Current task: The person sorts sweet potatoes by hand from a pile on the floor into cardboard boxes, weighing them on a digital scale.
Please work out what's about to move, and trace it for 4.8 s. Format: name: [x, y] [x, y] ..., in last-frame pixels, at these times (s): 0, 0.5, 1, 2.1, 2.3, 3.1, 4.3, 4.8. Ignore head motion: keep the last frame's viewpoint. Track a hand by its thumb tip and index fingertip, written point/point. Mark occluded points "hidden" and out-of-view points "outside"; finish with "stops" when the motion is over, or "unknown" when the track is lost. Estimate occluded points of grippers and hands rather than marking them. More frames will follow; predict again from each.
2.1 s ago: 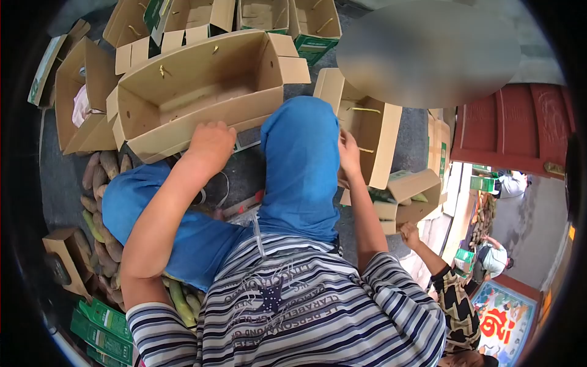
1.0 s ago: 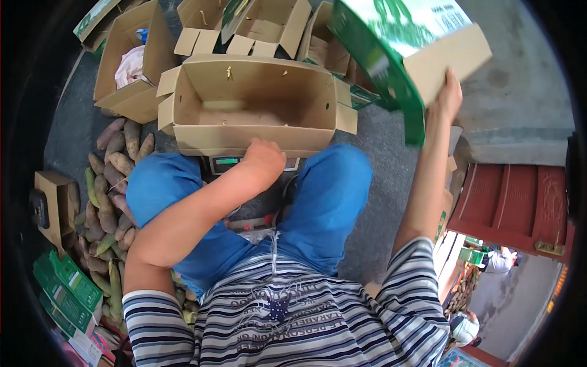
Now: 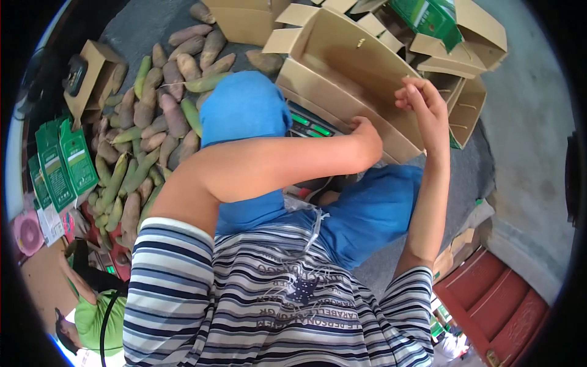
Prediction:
large open cardboard box: [353, 83] [356, 79] [352, 79] [376, 101] [379, 100] [379, 93] [359, 82] [362, 77]
open carton with green printed sides: hidden hidden hidden [390, 262] [393, 263] [470, 158] stops
plump brown sweet potato: [178, 125] [178, 125] [178, 125] hidden hidden hidden [186, 128] [199, 127]
left hand: [357, 155]/[358, 147] [358, 153]/[359, 146] [366, 157]/[369, 149] [359, 150]/[364, 137] [359, 153]/[363, 140] [360, 149]/[363, 138] [187, 126]/[168, 119] [198, 119]/[200, 129]
right hand: [411, 85]/[402, 79] [386, 93]/[387, 89] [378, 96]/[380, 93] [399, 250]/[404, 257] [370, 263]/[377, 264] [446, 165]/[451, 167] [377, 129]/[380, 112] [375, 128]/[376, 113]

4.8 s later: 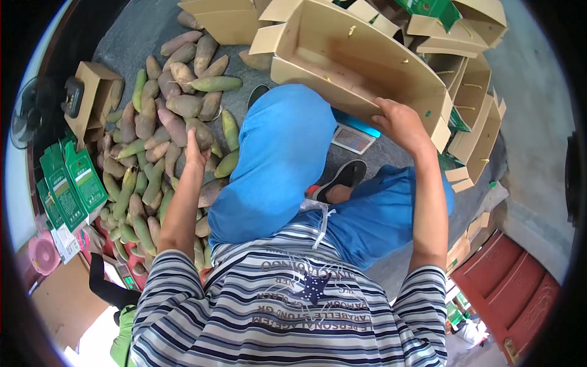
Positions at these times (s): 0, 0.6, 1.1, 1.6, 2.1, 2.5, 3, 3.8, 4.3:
large open cardboard box: [358, 66] [374, 66] [360, 62] [363, 70] [378, 75] [365, 66] [366, 64] [389, 81] [365, 72]
plump brown sweet potato: [200, 134] [335, 53] [317, 63] stops
long green sweet potato: [227, 164] [227, 164] [229, 166] [218, 140] [353, 47] [354, 80] stops
large purple sweet potato: [211, 192] [211, 192] [211, 192] [211, 192] [211, 192] [211, 192] [209, 196] [365, 50] hidden
left hand: [197, 127]/[201, 136] [330, 70]/[315, 37] [241, 158]/[242, 142] [215, 136]/[206, 120] [328, 45]/[321, 6] [228, 167]/[224, 153] [227, 195]/[224, 176] [330, 40]/[299, 4] [254, 171]/[250, 155]

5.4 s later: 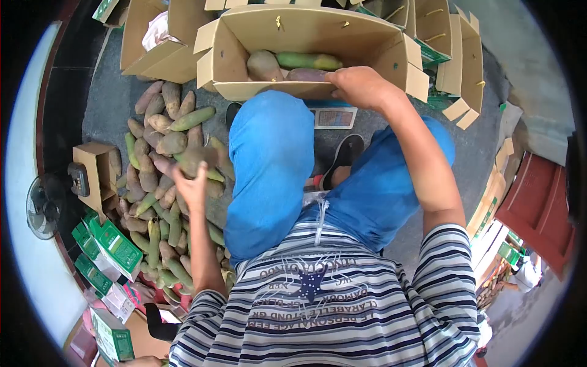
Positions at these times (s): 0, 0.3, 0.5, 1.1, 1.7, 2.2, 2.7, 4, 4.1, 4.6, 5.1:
large open cardboard box: [307, 53] [310, 48] [308, 56] [308, 56] [295, 54] [320, 47] [296, 53] [297, 57] [287, 55] [298, 55] [295, 58]
reddish-brown sweet potato: [194, 162] [183, 67] [297, 51] [273, 67] [273, 67] hidden hidden hidden hidden hidden hidden
tapered brown sweet potato: [214, 188] [214, 188] [214, 188] [212, 186] [218, 183] [282, 17] [315, 59] stops
slim yellow-green sweet potato: [221, 156] [221, 156] [221, 156] [221, 156] [221, 156] [221, 156] [221, 162] [265, 75] hidden hidden hidden
left hand: [203, 163]/[184, 161] [186, 90]/[140, 86] [288, 63]/[255, 38] [205, 169]/[193, 171] [203, 178]/[211, 182] [234, 83]/[200, 41] [216, 150]/[209, 150] [247, 82]/[234, 56] [268, 79]/[251, 60] [232, 87]/[202, 51] [258, 78]/[242, 57]
right hand: [337, 95]/[332, 83] [321, 89]/[317, 71] [369, 249]/[364, 238] unknown

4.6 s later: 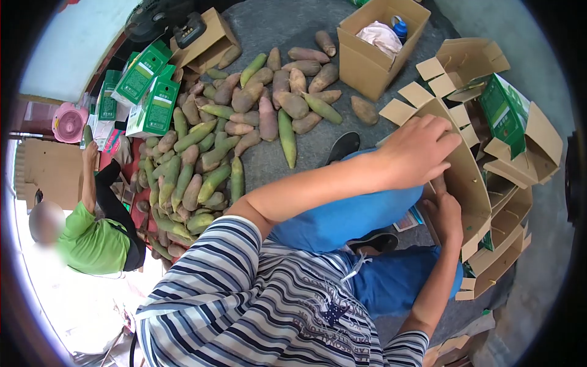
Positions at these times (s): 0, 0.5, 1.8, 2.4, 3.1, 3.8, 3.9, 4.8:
large open cardboard box: [449, 174] [450, 177] [440, 174] [419, 110] [449, 161] [452, 177] stops
left hand: [442, 168]/[457, 140] [438, 169]/[445, 152] [370, 145]/[375, 118] [321, 113]/[326, 97] [390, 141]/[395, 111] [304, 33]/outside [362, 97]/[347, 52] [386, 151]/[383, 109]
right hand: [428, 203]/[437, 197] [434, 197]/[440, 188] [364, 168]/[367, 165] [383, 124]/[385, 101] [415, 163]/[428, 151] [416, 162]/[421, 157] stops

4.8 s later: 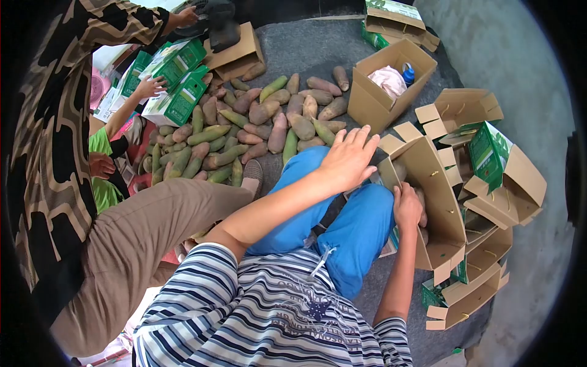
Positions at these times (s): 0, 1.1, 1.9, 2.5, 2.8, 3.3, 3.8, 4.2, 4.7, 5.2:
large open cardboard box: [427, 202] [426, 200] [433, 198] [435, 197] [433, 195] [432, 194] [431, 194] [430, 196] [434, 190] [420, 187]
right hand: [398, 187]/[402, 185] [398, 187]/[403, 184] [398, 188]/[402, 185] [398, 188]/[402, 185] [397, 188]/[402, 185] [397, 188]/[403, 185] [397, 188]/[402, 185] [396, 187]/[405, 182] [392, 184]/[409, 170] [407, 225]/[410, 212]

